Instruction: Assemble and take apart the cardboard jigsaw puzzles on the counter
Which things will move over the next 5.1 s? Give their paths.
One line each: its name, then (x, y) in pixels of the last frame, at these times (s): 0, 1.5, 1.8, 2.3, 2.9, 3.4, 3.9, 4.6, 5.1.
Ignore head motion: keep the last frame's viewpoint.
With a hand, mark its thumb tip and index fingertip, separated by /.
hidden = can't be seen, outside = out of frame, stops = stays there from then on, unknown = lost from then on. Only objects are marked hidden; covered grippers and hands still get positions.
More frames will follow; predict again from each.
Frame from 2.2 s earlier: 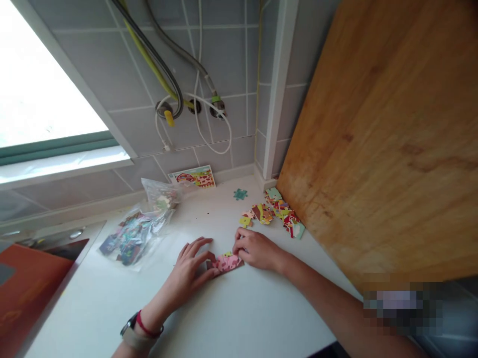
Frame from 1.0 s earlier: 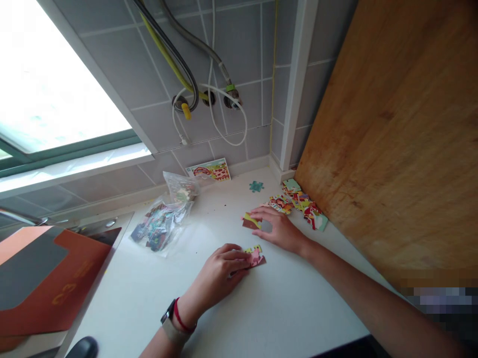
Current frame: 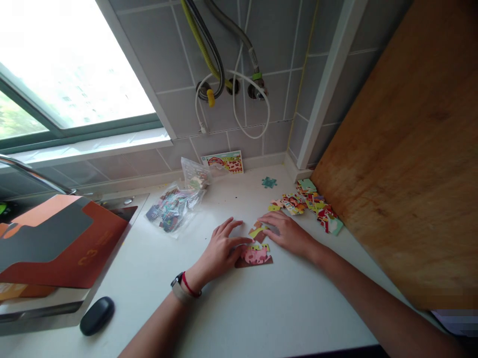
brown and yellow corner puzzle piece: (258, 234) (258, 233) (258, 235) (257, 235) (258, 236) (256, 236) (257, 235) (263, 233) (270, 249)
left hand: (241, 246)/(252, 241) (254, 266)/(258, 243) (253, 264)/(260, 247) (251, 263)/(260, 251) (251, 265)/(255, 257) (252, 264)/(254, 258) (253, 265)/(254, 258) (255, 263)/(254, 252) (251, 262)/(248, 251)
right hand: (266, 230)/(255, 222) (270, 244)/(258, 242) (273, 240)/(258, 242) (271, 242)/(256, 243) (273, 250)/(258, 244) (267, 253)/(257, 246) (266, 249)/(258, 244) (263, 237)/(257, 219) (271, 247)/(276, 243)

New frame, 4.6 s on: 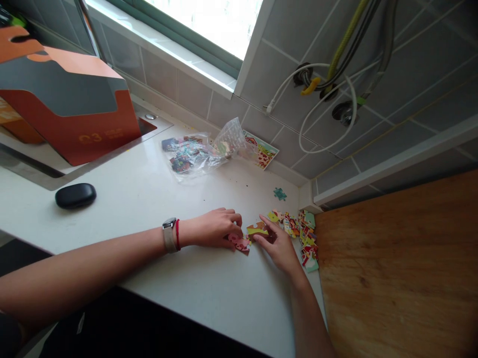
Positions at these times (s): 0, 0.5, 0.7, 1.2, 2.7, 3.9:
brown and yellow corner puzzle piece: (257, 231) (253, 246) (252, 245) (253, 246) (256, 245) (254, 255)
left hand: (238, 250)/(241, 240) (233, 246)/(236, 236) (234, 246)/(237, 236) (233, 247)/(237, 236) (238, 251)/(243, 235) (245, 177)/(243, 162)
right hand: (255, 234)/(257, 216) (256, 246)/(260, 246) (256, 245)/(259, 242) (258, 245)/(262, 241) (252, 248)/(252, 240) (256, 230)/(254, 234)

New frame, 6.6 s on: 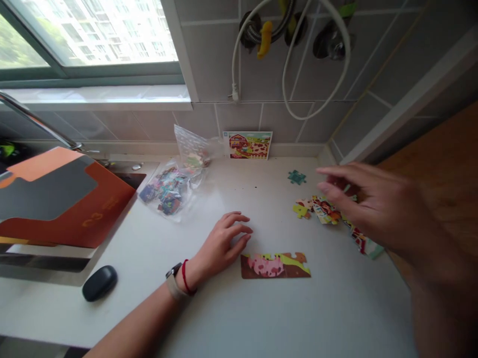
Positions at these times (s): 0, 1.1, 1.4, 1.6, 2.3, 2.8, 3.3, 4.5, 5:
red patterned puzzle piece with blue back: hidden (350, 198) (345, 205) (326, 206) hidden hidden hidden hidden hidden
yellow and pink puzzle piece: (302, 209) (302, 209) (302, 209) (302, 209) (301, 210) (295, 207) (277, 213) stops
left hand: (247, 236)/(254, 236) (251, 238)/(257, 239) (251, 238)/(257, 239) (251, 240)/(257, 241) (251, 240)/(257, 239) (252, 242)/(257, 240) (255, 247)/(262, 242) (267, 280)/(275, 271) (262, 280)/(272, 274)
right hand: (323, 190)/(318, 177) (331, 197)/(336, 187) (351, 189)/(332, 186) (312, 206)/(315, 193) (302, 210)/(300, 196) (306, 210)/(311, 193) (291, 221)/(284, 209) (292, 232)/(292, 229) (287, 239)/(281, 227)

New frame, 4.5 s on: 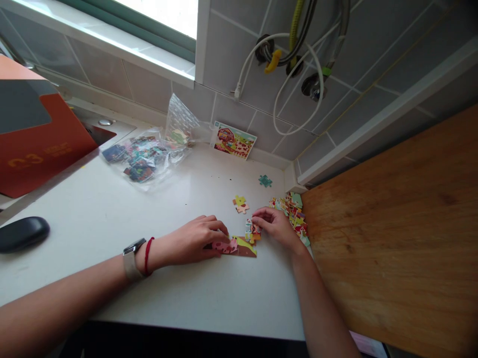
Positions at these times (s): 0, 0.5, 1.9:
red, white and orange puzzle piece: (252, 231) (246, 233) (244, 221)
right hand: (252, 218)/(252, 218) (246, 224)/(243, 214) (281, 219)/(290, 203)

